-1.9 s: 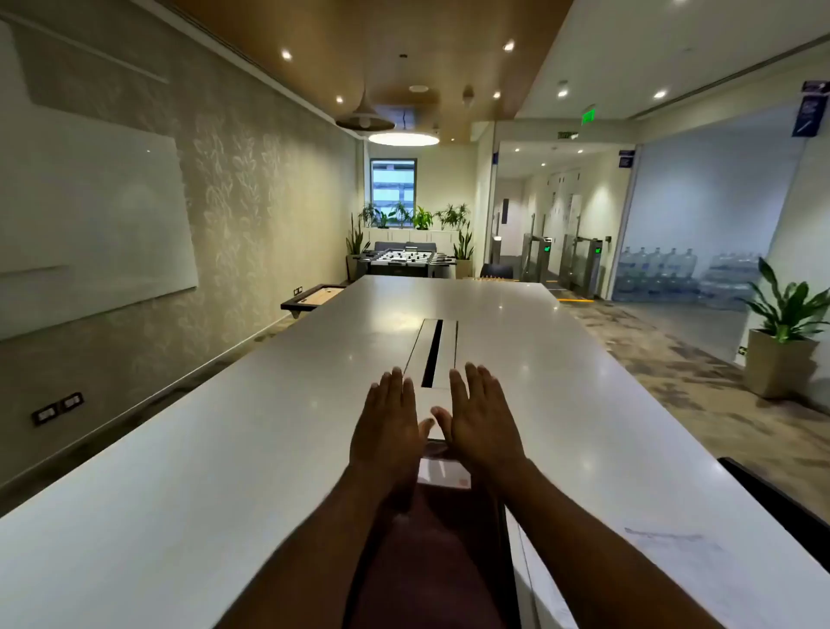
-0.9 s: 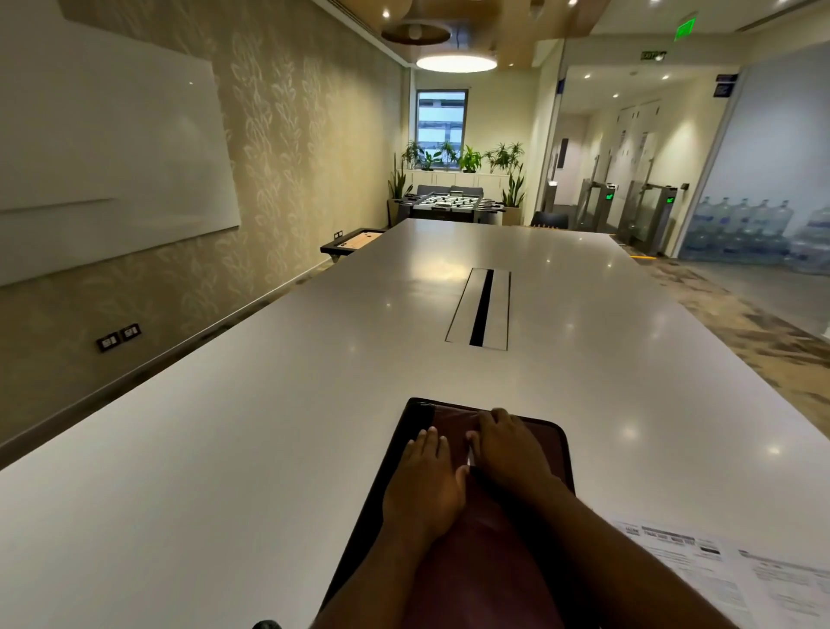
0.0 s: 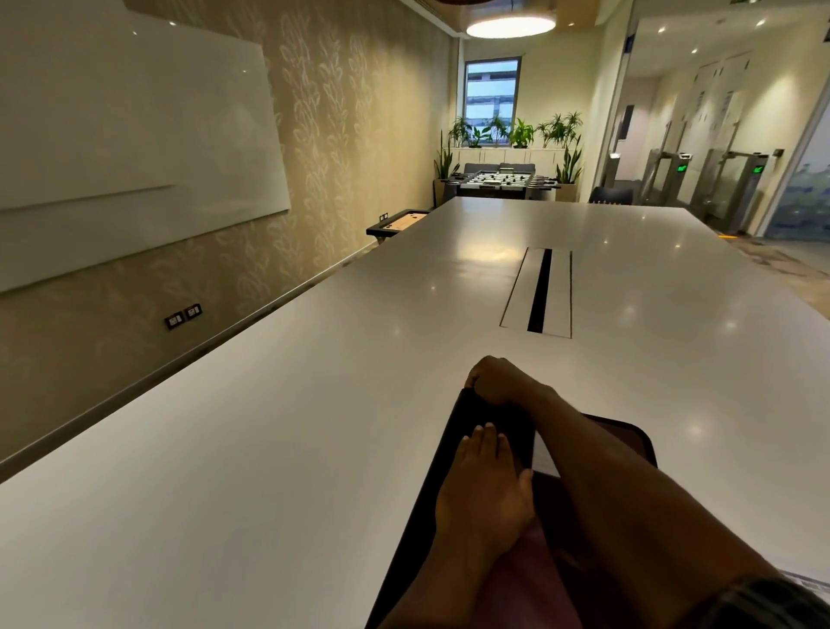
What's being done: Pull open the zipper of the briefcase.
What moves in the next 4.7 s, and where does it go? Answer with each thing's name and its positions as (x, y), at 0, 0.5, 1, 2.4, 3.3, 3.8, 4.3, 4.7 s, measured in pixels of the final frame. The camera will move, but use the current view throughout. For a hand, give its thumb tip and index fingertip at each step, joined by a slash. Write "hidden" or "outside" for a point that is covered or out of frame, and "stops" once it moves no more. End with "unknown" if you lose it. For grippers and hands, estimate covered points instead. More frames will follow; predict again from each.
maroon zippered briefcase: (525, 551) (534, 541) (539, 531) (533, 561) (524, 560) (524, 560) (528, 572) (530, 572)
left hand: (526, 464)/(498, 423) (528, 465)/(498, 422) (527, 463)/(501, 422) (600, 491)/(559, 437) (680, 544)/(647, 511) outside/(633, 563) outside/(640, 587) outside/(643, 591)
right hand: (483, 384)/(473, 394) (483, 385)/(474, 390) (510, 388)/(505, 389) (669, 463)/(657, 465) (684, 520)/(671, 526) (687, 538)/(673, 543) (700, 584)/(681, 565) outside

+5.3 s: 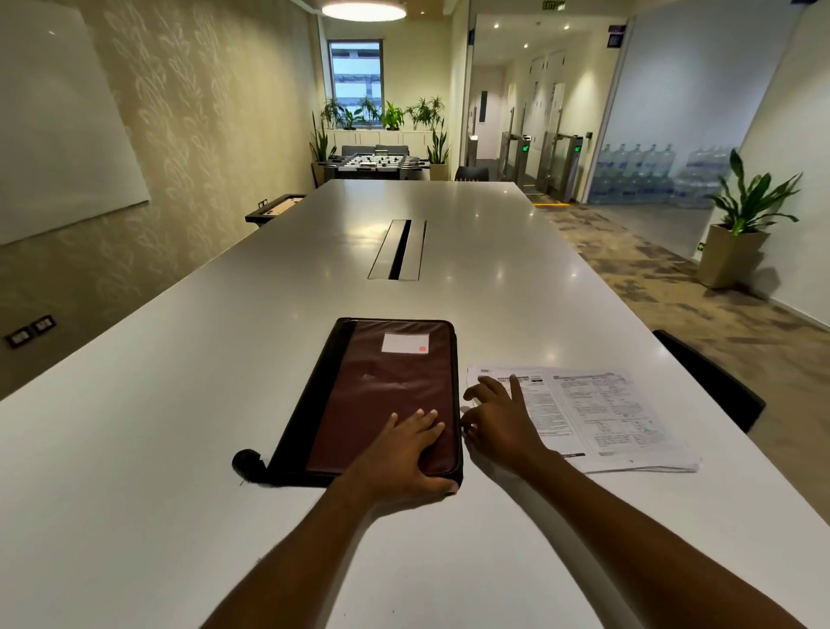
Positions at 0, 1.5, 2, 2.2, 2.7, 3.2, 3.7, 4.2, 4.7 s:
left hand: (456, 483)/(442, 416) (441, 485)/(435, 503) (414, 487)/(410, 502) (423, 507)/(421, 517) (351, 493)/(348, 506) (301, 495)/(293, 510) (257, 491)/(252, 502) (235, 484)/(236, 498) (346, 478)/(309, 431)
right hand: (463, 425)/(458, 425) (444, 459)/(469, 464) (445, 461)/(460, 462) (437, 463)/(453, 472) (440, 457)/(448, 456) (438, 448)/(452, 459) (439, 450)/(455, 459) (439, 451)/(456, 461) (431, 433)/(455, 449)

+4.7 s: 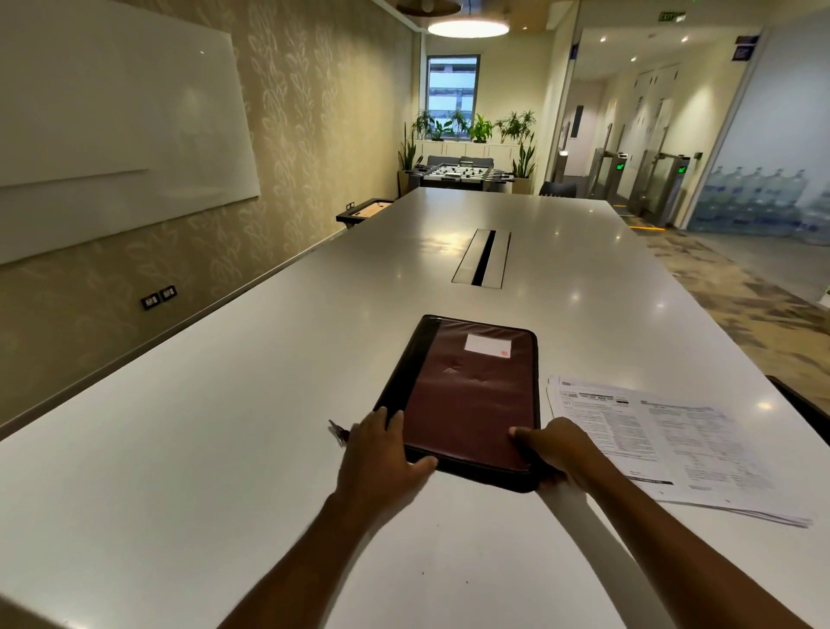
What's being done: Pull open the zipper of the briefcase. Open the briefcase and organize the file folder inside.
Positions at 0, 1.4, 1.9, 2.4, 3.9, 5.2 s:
maroon zippered briefcase: (467, 393) (439, 394) (431, 400) (428, 381) (435, 391) (461, 349)
left hand: (430, 456)/(399, 409) (482, 489)/(438, 415) (464, 464)/(462, 420) (394, 437)/(417, 401) (363, 432)/(383, 390) (424, 340)/(403, 305)
right hand: (511, 431)/(533, 452) (506, 430)/(512, 430) (522, 398)/(533, 407) (507, 415)/(513, 424) (509, 468)/(527, 449) (563, 250)/(577, 242)

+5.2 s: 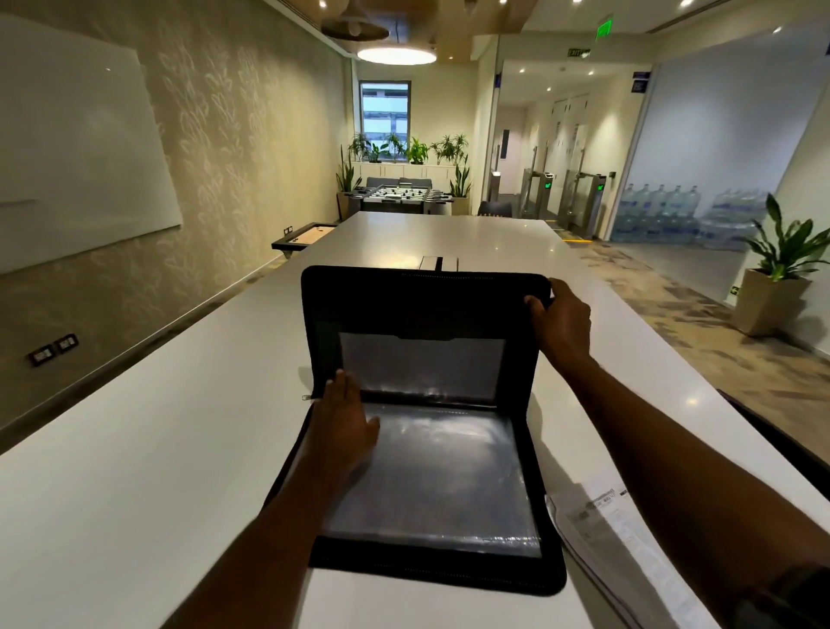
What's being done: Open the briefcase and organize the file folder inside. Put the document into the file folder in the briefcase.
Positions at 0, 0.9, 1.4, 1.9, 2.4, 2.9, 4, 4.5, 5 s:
left hand: (376, 413)/(346, 370) (398, 493)/(398, 443) (400, 465)/(399, 459) (417, 487)/(410, 456) (391, 380)/(397, 375) (418, 349)/(385, 292) (495, 446)/(492, 421) (497, 425)/(495, 411) (543, 457)/(535, 419)
right hand: (530, 296)/(542, 284) (482, 438)/(481, 415) (485, 495)/(472, 477) (465, 474)/(463, 467) (460, 371)/(468, 346) (488, 343)/(482, 345) (517, 377)/(516, 385) (522, 390)/(474, 431) (571, 442)/(568, 469)

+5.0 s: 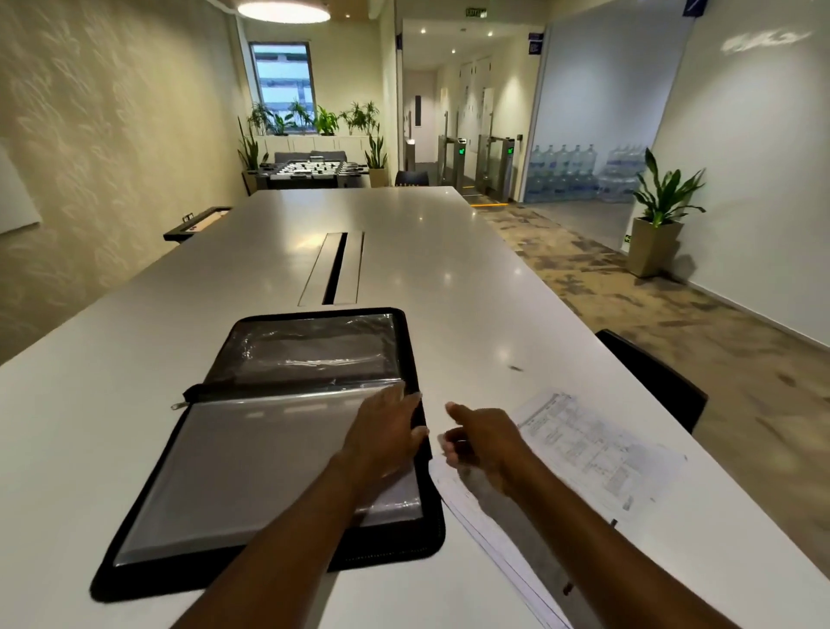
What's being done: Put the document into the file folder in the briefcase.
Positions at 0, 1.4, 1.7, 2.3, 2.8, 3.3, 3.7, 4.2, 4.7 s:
stack of printed papers: (564, 480) (566, 326) (564, 367) (561, 378) (584, 380) (530, 407) (507, 400) (486, 388) (487, 390)
left hand: (427, 425)/(420, 388) (508, 342)/(508, 319) (511, 367)/(511, 351) (511, 375)/(509, 363) (469, 387)/(456, 363) (398, 442)/(390, 449) (385, 421)/(383, 443) (398, 419)/(400, 412) (405, 459)/(403, 430)
right hand: (448, 406)/(447, 433) (618, 375)/(617, 357) (598, 411)/(597, 400) (589, 425)/(589, 416) (596, 420)/(598, 417) (536, 448)/(540, 429) (514, 439)/(514, 424) (477, 420)/(479, 416) (464, 428)/(475, 408)

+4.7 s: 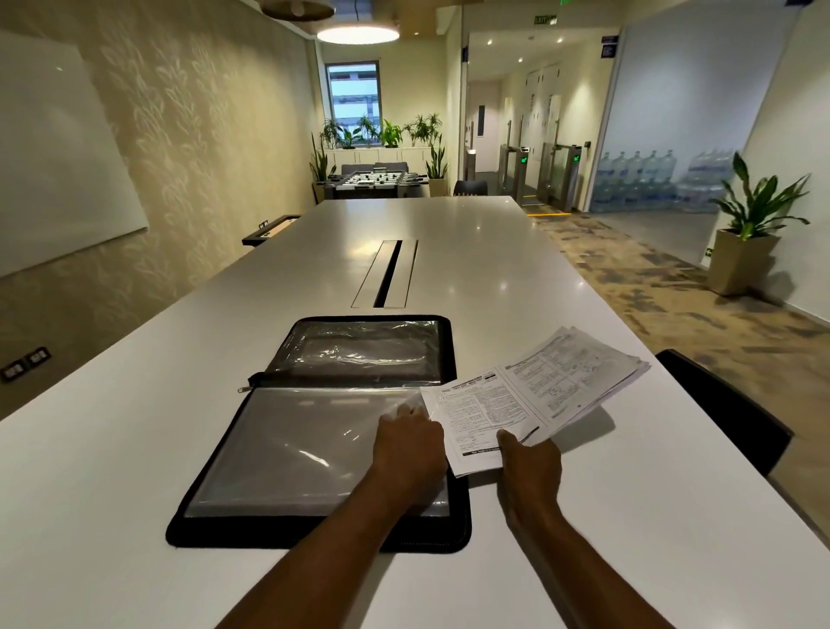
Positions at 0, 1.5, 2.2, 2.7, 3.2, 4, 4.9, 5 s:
stack of printed papers: (525, 399) (492, 421) (438, 434) (406, 434) (377, 436) (345, 436) (361, 436) (370, 433)
left hand: (436, 457)/(437, 429) (420, 485)/(427, 440) (427, 501)/(439, 457) (426, 495)/(439, 457) (433, 486)/(440, 452) (447, 476)/(452, 449) (267, 448)/(265, 459) (274, 458)/(277, 460)
right hand: (497, 433)/(510, 415) (443, 451)/(454, 428) (533, 459)/(541, 431) (508, 437)/(510, 439) (483, 443)/(477, 443) (448, 442)/(439, 439) (406, 457)/(461, 427) (427, 438)/(476, 412)

